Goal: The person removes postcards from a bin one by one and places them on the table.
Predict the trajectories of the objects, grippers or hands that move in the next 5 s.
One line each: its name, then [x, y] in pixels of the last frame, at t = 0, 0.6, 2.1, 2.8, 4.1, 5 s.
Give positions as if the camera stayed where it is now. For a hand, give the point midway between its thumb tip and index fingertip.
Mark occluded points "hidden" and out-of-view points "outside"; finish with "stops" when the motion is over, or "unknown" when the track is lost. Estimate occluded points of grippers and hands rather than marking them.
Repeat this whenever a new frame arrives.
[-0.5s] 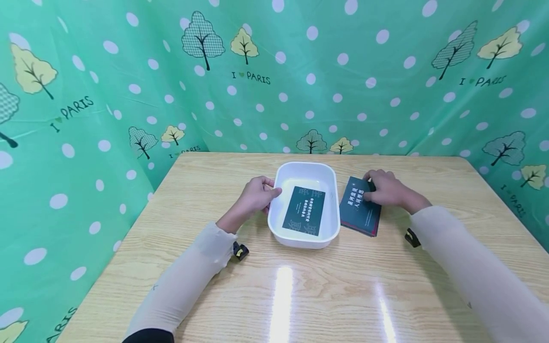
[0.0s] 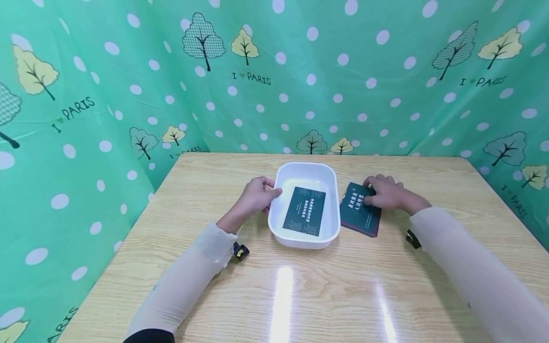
dark green postcard with white text and corner patterns: [305, 211] [305, 211] [304, 211] [305, 214] [308, 191] [321, 162]
right hand: [363, 193] [354, 176] [302, 198] [304, 205] [308, 167] [334, 139]

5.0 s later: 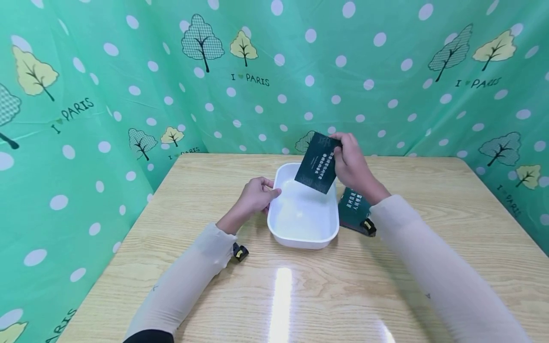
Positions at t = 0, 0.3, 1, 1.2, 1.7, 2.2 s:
dark green postcard with white text and corner patterns: [319, 162] [334, 153] [365, 164] [361, 177] [358, 202] [360, 206]
right hand: [333, 140] [352, 131] [388, 139] [378, 152] [365, 179] [368, 187]

